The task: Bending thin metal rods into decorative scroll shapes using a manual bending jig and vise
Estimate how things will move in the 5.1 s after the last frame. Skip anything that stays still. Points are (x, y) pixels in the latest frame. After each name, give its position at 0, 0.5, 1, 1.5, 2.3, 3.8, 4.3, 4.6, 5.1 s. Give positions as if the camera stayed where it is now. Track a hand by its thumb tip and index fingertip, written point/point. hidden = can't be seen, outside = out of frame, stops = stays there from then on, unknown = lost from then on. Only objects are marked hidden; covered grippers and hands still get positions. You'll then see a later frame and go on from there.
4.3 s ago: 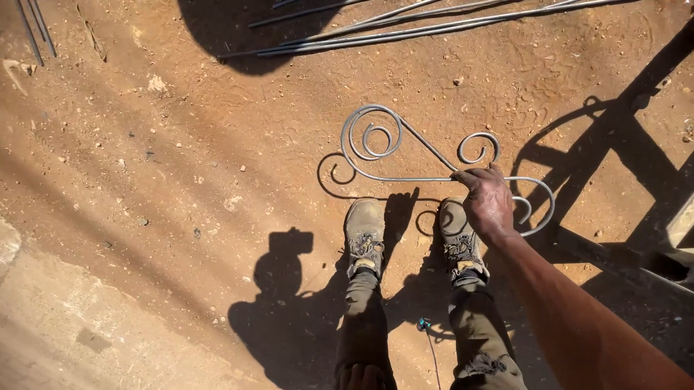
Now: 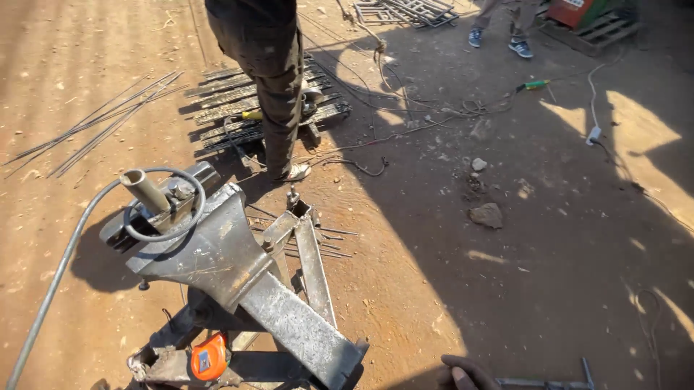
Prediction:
S-shaped metal scroll: hidden hidden (18, 360) (44, 347) (32, 339) (77, 354) (94, 352) (108, 346) (109, 356)

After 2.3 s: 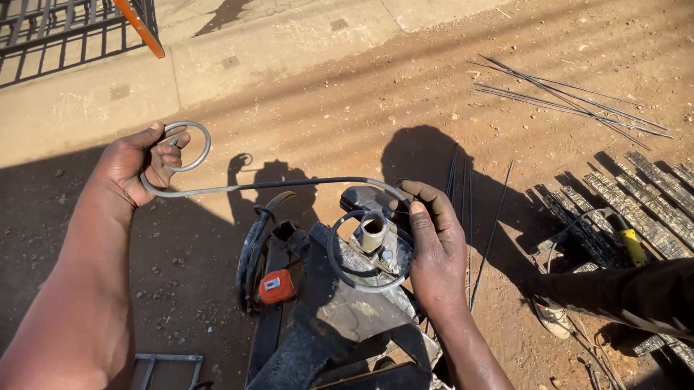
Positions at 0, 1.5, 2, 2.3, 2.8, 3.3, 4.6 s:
S-shaped metal scroll: (276, 184) (262, 217) (258, 230) (259, 240) (255, 241) (252, 255) (269, 275)
left hand: (162, 125)/(174, 128) (108, 194)/(125, 202) (83, 243)/(104, 241) (80, 272)/(103, 270) (71, 284)/(91, 272) (61, 321)/(92, 315) (82, 385)/(119, 368)
right hand: (419, 203)/(406, 187) (368, 187)/(358, 184) (364, 182)/(354, 179) (359, 183)/(347, 183) (320, 193)/(339, 210) (316, 192)/(344, 210) (363, 183)/(347, 176)

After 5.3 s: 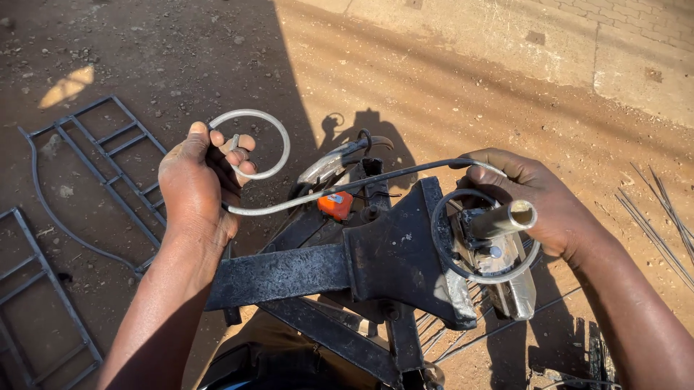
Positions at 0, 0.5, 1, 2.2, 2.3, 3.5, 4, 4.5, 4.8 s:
S-shaped metal scroll: (363, 182) (372, 175) (404, 117) (145, 160) (91, 128) (311, 29) (366, 48) (416, 42) (475, 72)
left hand: (191, 128)/(221, 142) (206, 112)/(231, 129) outside/(289, 18) outside outside outside/(203, 10) (302, 6)/(303, 18) (406, 2)/(398, 2) (473, 20)/(457, 27)
right hand: (474, 177)/(457, 169) (455, 162)/(453, 190) (533, 137)/(491, 152) (338, 212)/(334, 201) (262, 139)/(263, 128) (391, 59)/(390, 43) (416, 57)/(404, 45) (438, 86)/(432, 68) (474, 128)/(481, 117)

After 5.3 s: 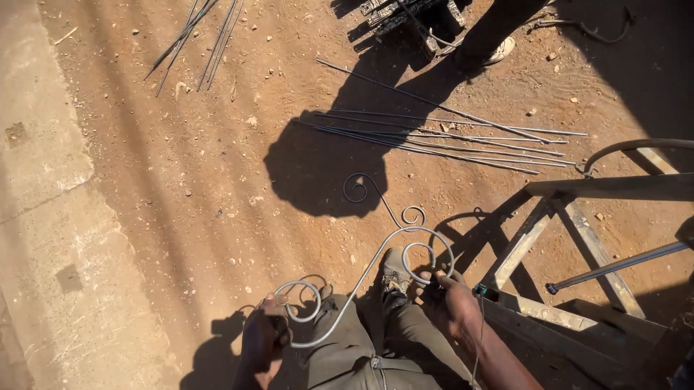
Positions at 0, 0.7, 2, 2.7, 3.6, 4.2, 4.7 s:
S-shaped metal scroll: (360, 282) (370, 202) (380, 211) (371, 188) (388, 207) stops
left hand: (276, 315)/(288, 299) (332, 168)/(340, 171) (339, 190)/(342, 189) (409, 208)/(404, 202) (348, 187)/(344, 186) stops
right hand: (440, 276)/(439, 264) (413, 240)/(416, 240) (425, 234)/(425, 233) (413, 199)/(408, 200) (427, 232)/(432, 227) (423, 227)/(431, 218) (421, 226)/(430, 216)

